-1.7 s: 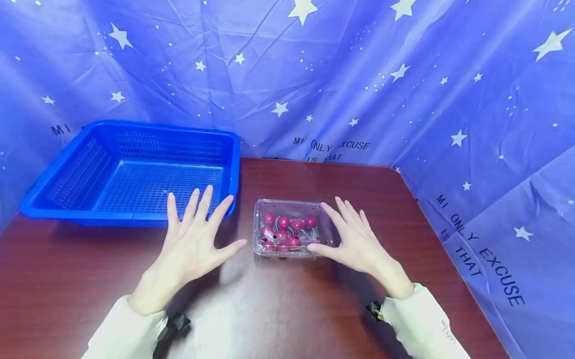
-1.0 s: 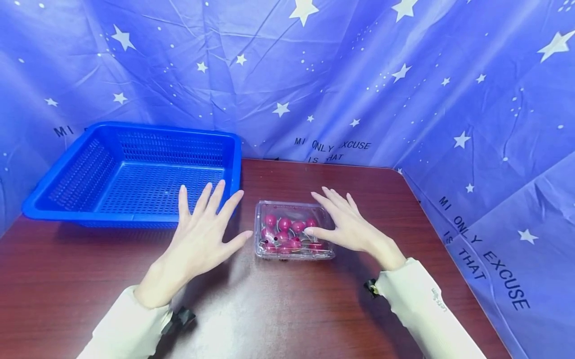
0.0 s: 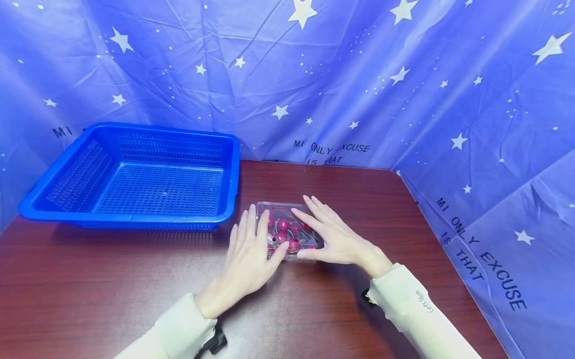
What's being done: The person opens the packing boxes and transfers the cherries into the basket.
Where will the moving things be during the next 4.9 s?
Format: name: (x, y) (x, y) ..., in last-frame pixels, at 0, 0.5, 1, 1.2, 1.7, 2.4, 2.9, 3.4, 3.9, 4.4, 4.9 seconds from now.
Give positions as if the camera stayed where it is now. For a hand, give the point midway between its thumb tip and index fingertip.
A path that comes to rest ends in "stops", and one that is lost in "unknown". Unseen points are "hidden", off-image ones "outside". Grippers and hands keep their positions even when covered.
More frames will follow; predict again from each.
left hand: (284, 227) (283, 228) (284, 227) (283, 226) (277, 223) (268, 213) (267, 212) (280, 223) (284, 223) stops
right hand: (304, 233) (302, 235) (302, 234) (304, 234) (304, 235) (302, 235) (302, 235) (300, 251) (299, 253) (298, 253) (295, 250)

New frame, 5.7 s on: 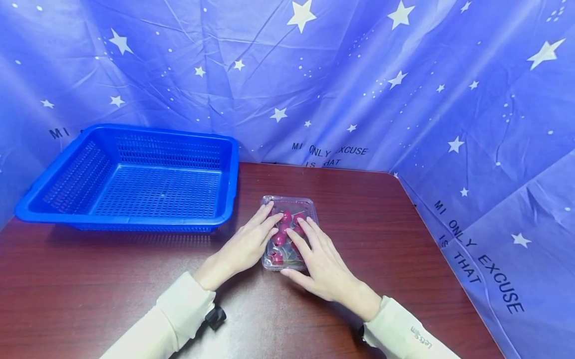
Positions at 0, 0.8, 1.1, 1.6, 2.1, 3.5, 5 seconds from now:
left hand: (287, 223) (281, 217) (274, 224) (277, 235) (267, 230) (271, 243) (271, 244)

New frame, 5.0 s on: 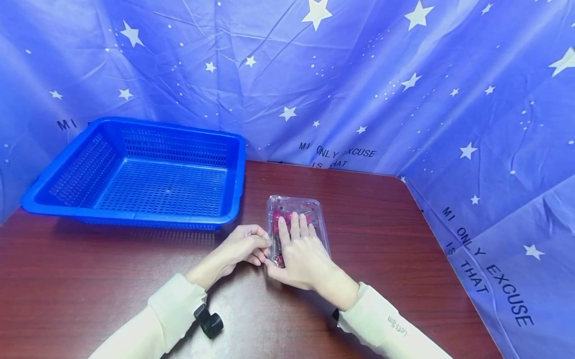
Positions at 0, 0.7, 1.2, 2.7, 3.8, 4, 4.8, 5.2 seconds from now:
right hand: (281, 240) (277, 235) (277, 233) (274, 234) (279, 228) (278, 230) (286, 225) (293, 221)

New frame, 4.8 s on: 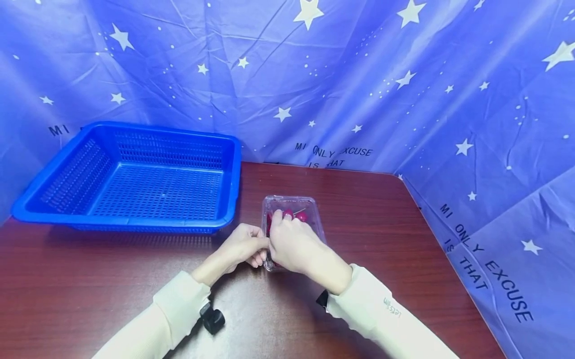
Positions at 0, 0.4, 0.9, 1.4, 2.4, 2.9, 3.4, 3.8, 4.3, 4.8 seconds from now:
right hand: (282, 227) (289, 222) (300, 212) (325, 206) (374, 215) (379, 216) (378, 220) (376, 230) (372, 238) (368, 242)

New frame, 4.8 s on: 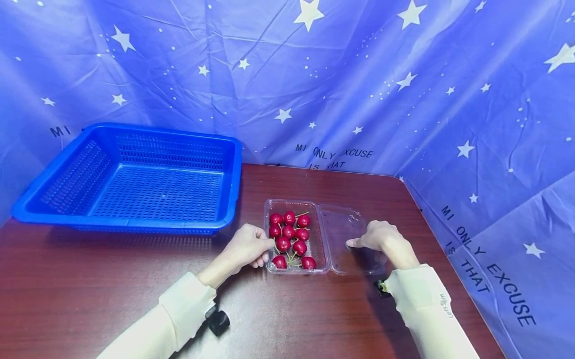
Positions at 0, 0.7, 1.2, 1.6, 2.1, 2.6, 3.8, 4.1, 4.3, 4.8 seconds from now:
right hand: (368, 244) (361, 250) (362, 245) (357, 233) (349, 228) (330, 233) (328, 241) stops

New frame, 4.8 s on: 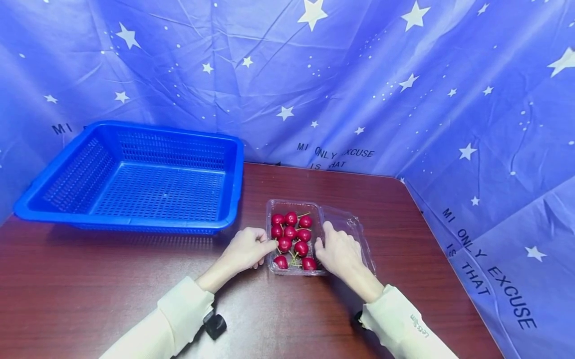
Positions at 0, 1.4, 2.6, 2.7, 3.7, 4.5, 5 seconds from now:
left hand: (277, 250) (284, 237) (308, 230) (309, 230) (311, 238) (315, 240) (309, 244)

